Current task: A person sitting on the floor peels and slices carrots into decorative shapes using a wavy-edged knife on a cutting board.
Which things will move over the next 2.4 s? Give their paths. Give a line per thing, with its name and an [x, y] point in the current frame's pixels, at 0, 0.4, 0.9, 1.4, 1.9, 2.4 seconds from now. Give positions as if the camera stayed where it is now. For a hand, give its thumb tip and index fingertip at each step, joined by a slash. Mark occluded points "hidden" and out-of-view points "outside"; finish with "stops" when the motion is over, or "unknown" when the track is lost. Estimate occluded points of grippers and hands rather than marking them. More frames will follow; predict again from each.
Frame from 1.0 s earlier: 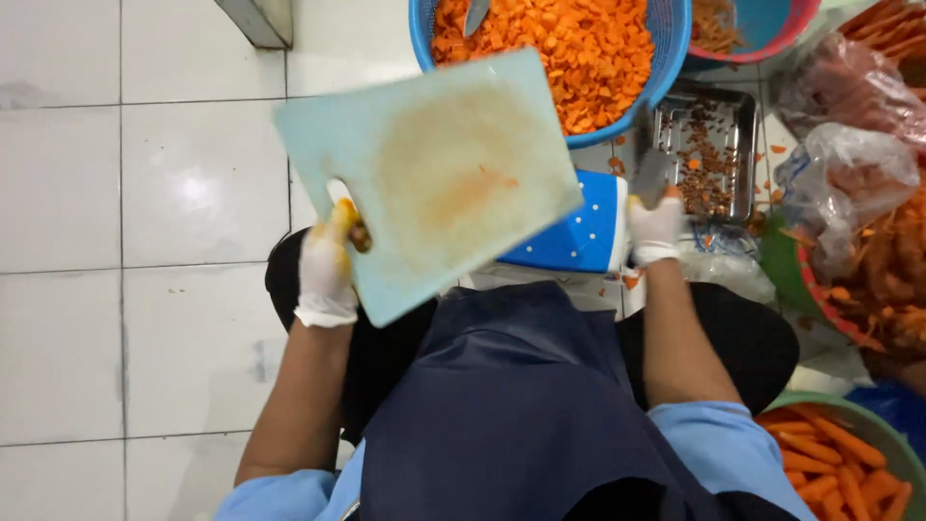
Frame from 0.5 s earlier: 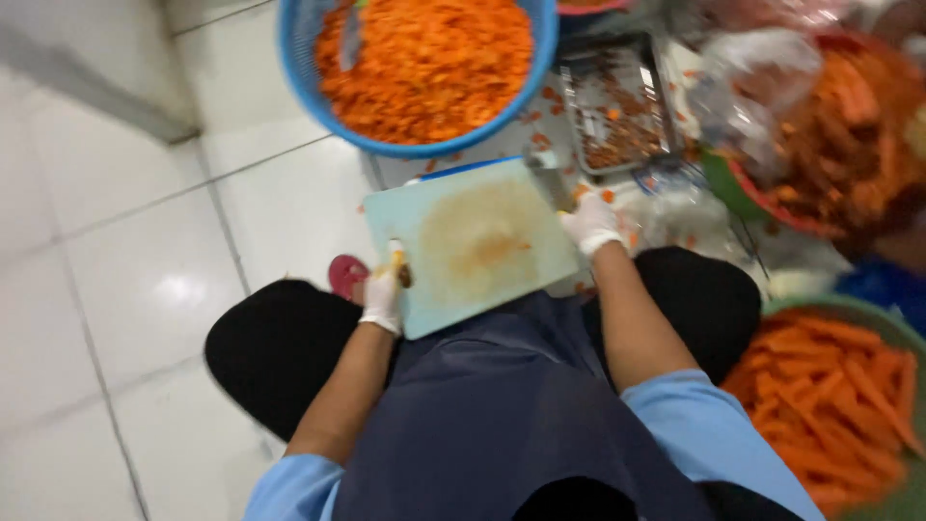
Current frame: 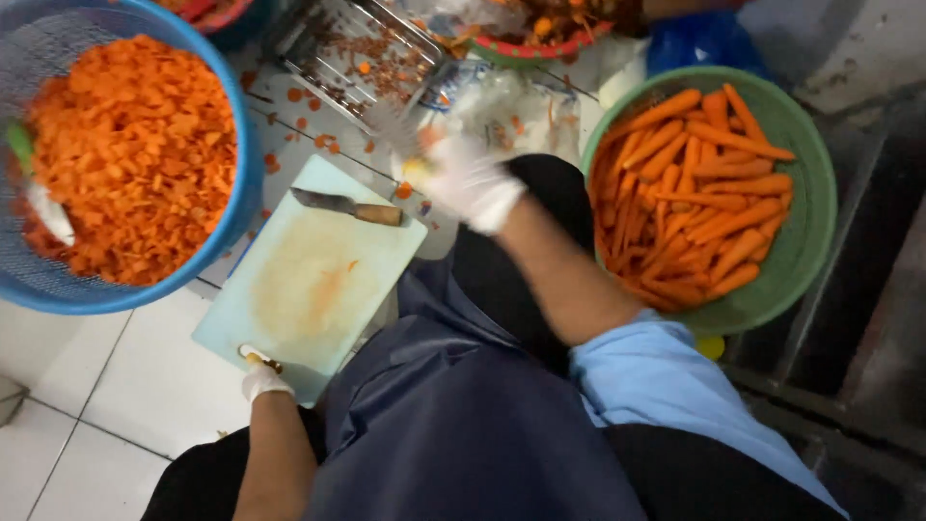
wavy-edged knife with wide blade: [401, 142] [673, 167] [610, 194] [659, 104] [645, 112] hidden
left hand: [246, 354]/[265, 362] [223, 368]/[243, 378] [219, 344]/[188, 360] [220, 349]/[179, 356] [243, 345]/[217, 341] [316, 260]/[334, 239]
right hand: [410, 169]/[421, 153] [644, 176]/[659, 173] [605, 217]/[620, 210] [640, 114]/[646, 105] [620, 132]/[635, 123] [415, 309]/[404, 287]

